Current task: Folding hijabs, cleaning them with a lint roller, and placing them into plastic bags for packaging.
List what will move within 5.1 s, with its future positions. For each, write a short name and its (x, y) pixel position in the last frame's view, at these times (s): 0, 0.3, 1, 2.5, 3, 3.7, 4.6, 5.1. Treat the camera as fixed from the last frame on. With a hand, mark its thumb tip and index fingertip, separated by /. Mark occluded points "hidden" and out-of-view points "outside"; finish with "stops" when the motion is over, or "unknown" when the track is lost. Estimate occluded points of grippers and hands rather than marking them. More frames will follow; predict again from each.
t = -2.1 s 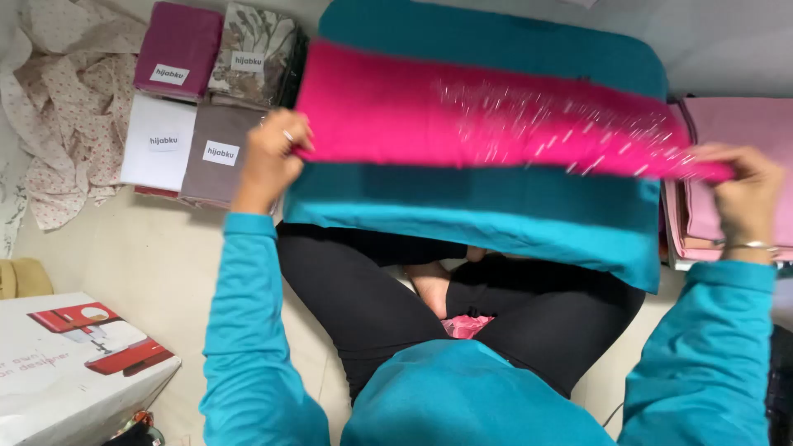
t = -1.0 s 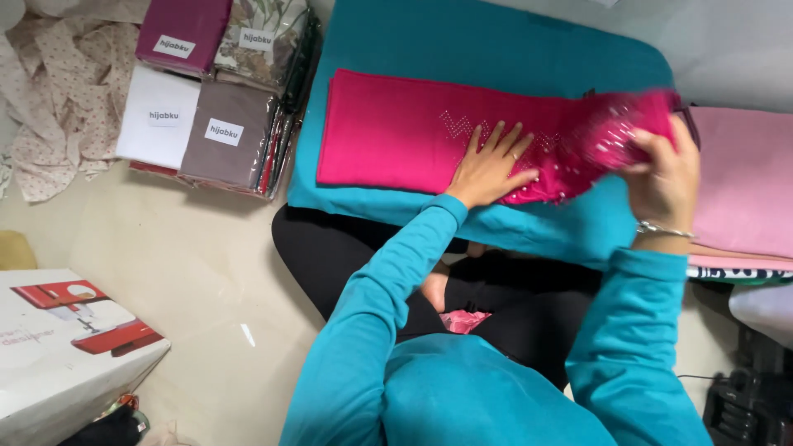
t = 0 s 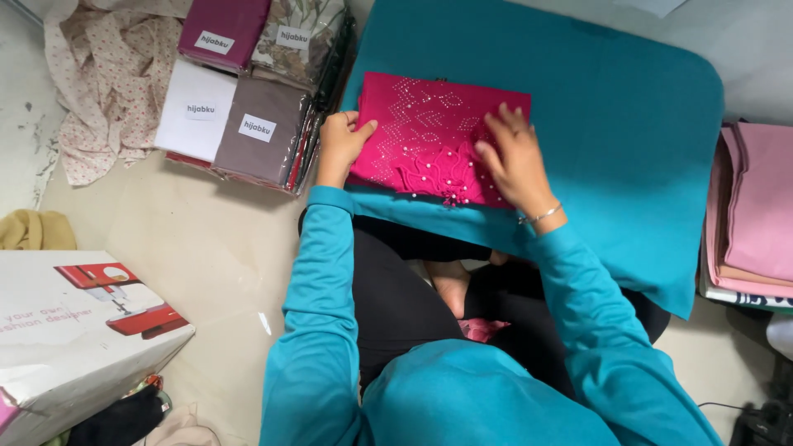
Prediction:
magenta beaded hijab: (440, 139) (432, 135) (439, 136) (499, 145) (508, 148) (515, 149) (503, 153) (504, 150)
white lint roller: hidden hidden hidden hidden hidden hidden (545, 129) (553, 92)
left hand: (373, 119)/(365, 115) (367, 122)/(355, 116) (371, 111)/(360, 109) (434, 126)/(409, 99) (448, 120)/(438, 102) (487, 148)/(478, 106) (476, 139)/(471, 104) (480, 141)/(473, 104)
right hand: (477, 144)/(486, 116) (467, 100)/(470, 90) (700, 172)/(712, 166) (575, 155)/(585, 154) (591, 141)/(605, 128) outside (555, 178)/(557, 146) (559, 134)/(565, 107)

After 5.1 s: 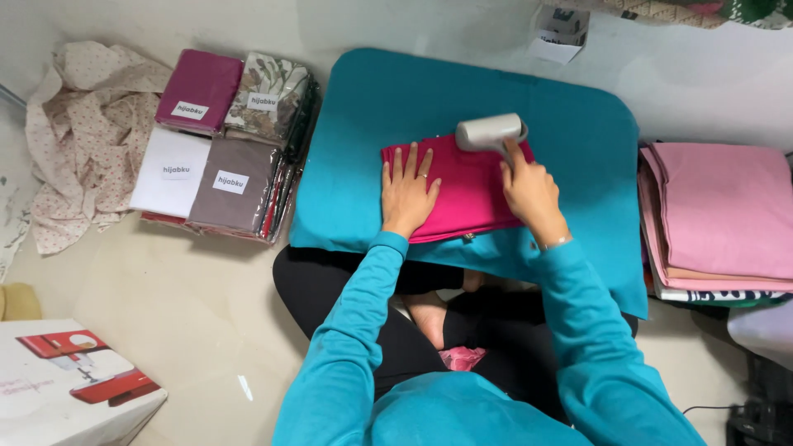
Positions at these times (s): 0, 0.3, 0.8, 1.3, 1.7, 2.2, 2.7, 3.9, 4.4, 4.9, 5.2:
white lint roller: (493, 136) (509, 184) (422, 156) (483, 151) (511, 195) (500, 138) (423, 164) (546, 196) hidden hidden hidden
left hand: (439, 182)/(429, 151) (438, 180)/(428, 151) (393, 168)/(379, 139) (428, 175)/(421, 151) (426, 180)/(419, 151) (395, 182)/(408, 152) (377, 167)/(379, 146) (467, 186)/(442, 147) (472, 187)/(443, 145) (470, 190)/(443, 147) (467, 191)/(443, 151)
right hand: (504, 170)/(506, 148) (523, 216)/(523, 190) (438, 192)/(432, 165) (492, 185)/(491, 161) (522, 231)/(523, 203) (512, 168)/(515, 146) (448, 195)/(442, 172) (578, 232)/(581, 205) unknown

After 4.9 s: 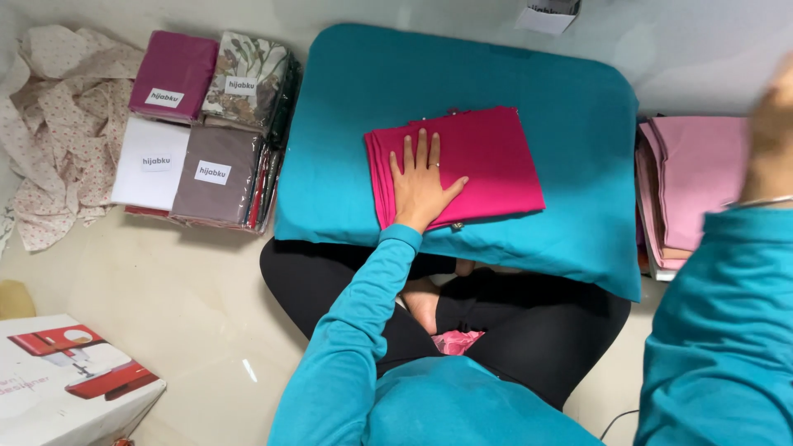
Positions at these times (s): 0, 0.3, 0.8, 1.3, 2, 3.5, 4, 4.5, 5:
magenta beaded hijab: (456, 170) (457, 168) (453, 165) (455, 164) (433, 159) (412, 165) (433, 165) (492, 166) (495, 179)
left hand: (466, 181)/(436, 135) (463, 182)/(437, 140) (439, 181)/(415, 147) (460, 184)/(437, 140) (457, 171)/(449, 135) (404, 170)/(381, 161) (426, 173)/(437, 149) (424, 142)/(446, 136) (456, 216)/(456, 193)

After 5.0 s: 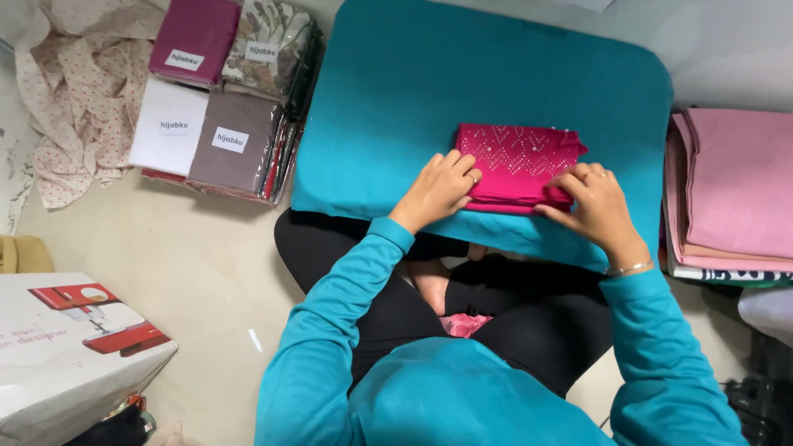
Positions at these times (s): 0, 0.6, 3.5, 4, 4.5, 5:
single clear plastic bag: hidden hidden hidden outside (260, 169) (316, 217)
left hand: (472, 203)/(474, 179) (491, 192)/(484, 179) outside outside (188, 120)/(195, 112) (263, 161)/(276, 159)
right hand: (542, 208)/(553, 189) (555, 206)/(556, 203) (453, 102)/(475, 57) (393, 42)/(404, 13) outside unknown

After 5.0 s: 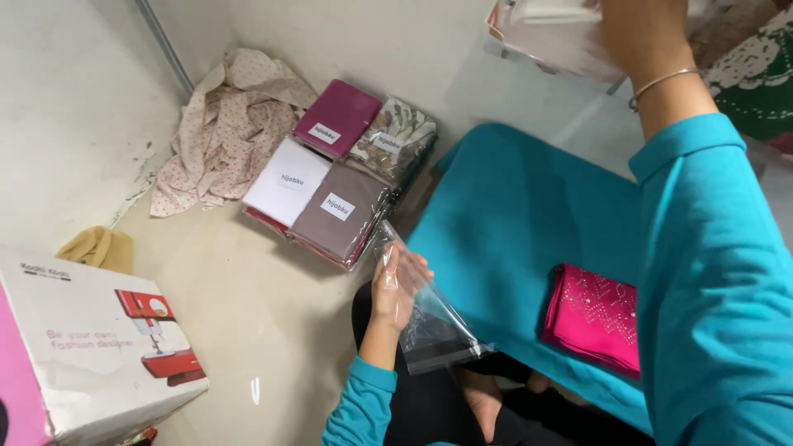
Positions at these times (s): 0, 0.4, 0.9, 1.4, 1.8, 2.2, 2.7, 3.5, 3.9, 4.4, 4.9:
single clear plastic bag: (424, 310) (429, 311) (447, 278) (531, 346) outside outside outside outside (611, 419) (618, 368) (543, 211)
bundle of clear plastic bags: (588, 87) (590, 73) (593, 52) hidden hidden hidden hidden hidden hidden hidden hidden
left hand: (393, 248)/(402, 248) (395, 249)/(405, 249) (399, 244)/(407, 245) (479, 310)/(487, 313) (590, 445)/(575, 383) outside outside outside outside (604, 385)/(646, 378) (540, 230)/(560, 227)

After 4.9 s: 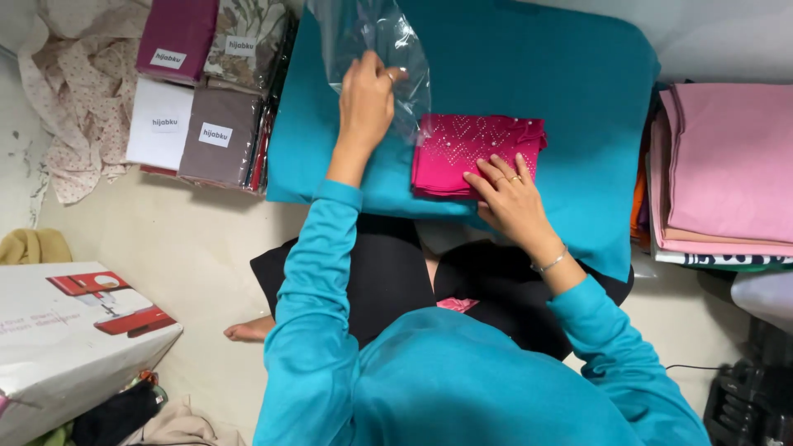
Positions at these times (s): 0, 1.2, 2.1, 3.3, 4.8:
magenta beaded hijab: (477, 155) (547, 164) (554, 154) (483, 191) (452, 160)
single clear plastic bag: (375, 62) (392, 92) (400, 98) (402, 107) (392, 93)
left hand: (380, 84)/(400, 74) (424, 153)/(430, 143) (426, 153)/(426, 151) (435, 177)/(448, 146) (415, 122)/(421, 129)
right hand: (485, 204)/(468, 176) (543, 212)/(534, 178) (558, 174)/(570, 158) (484, 194)/(481, 176) (488, 167)/(492, 147)

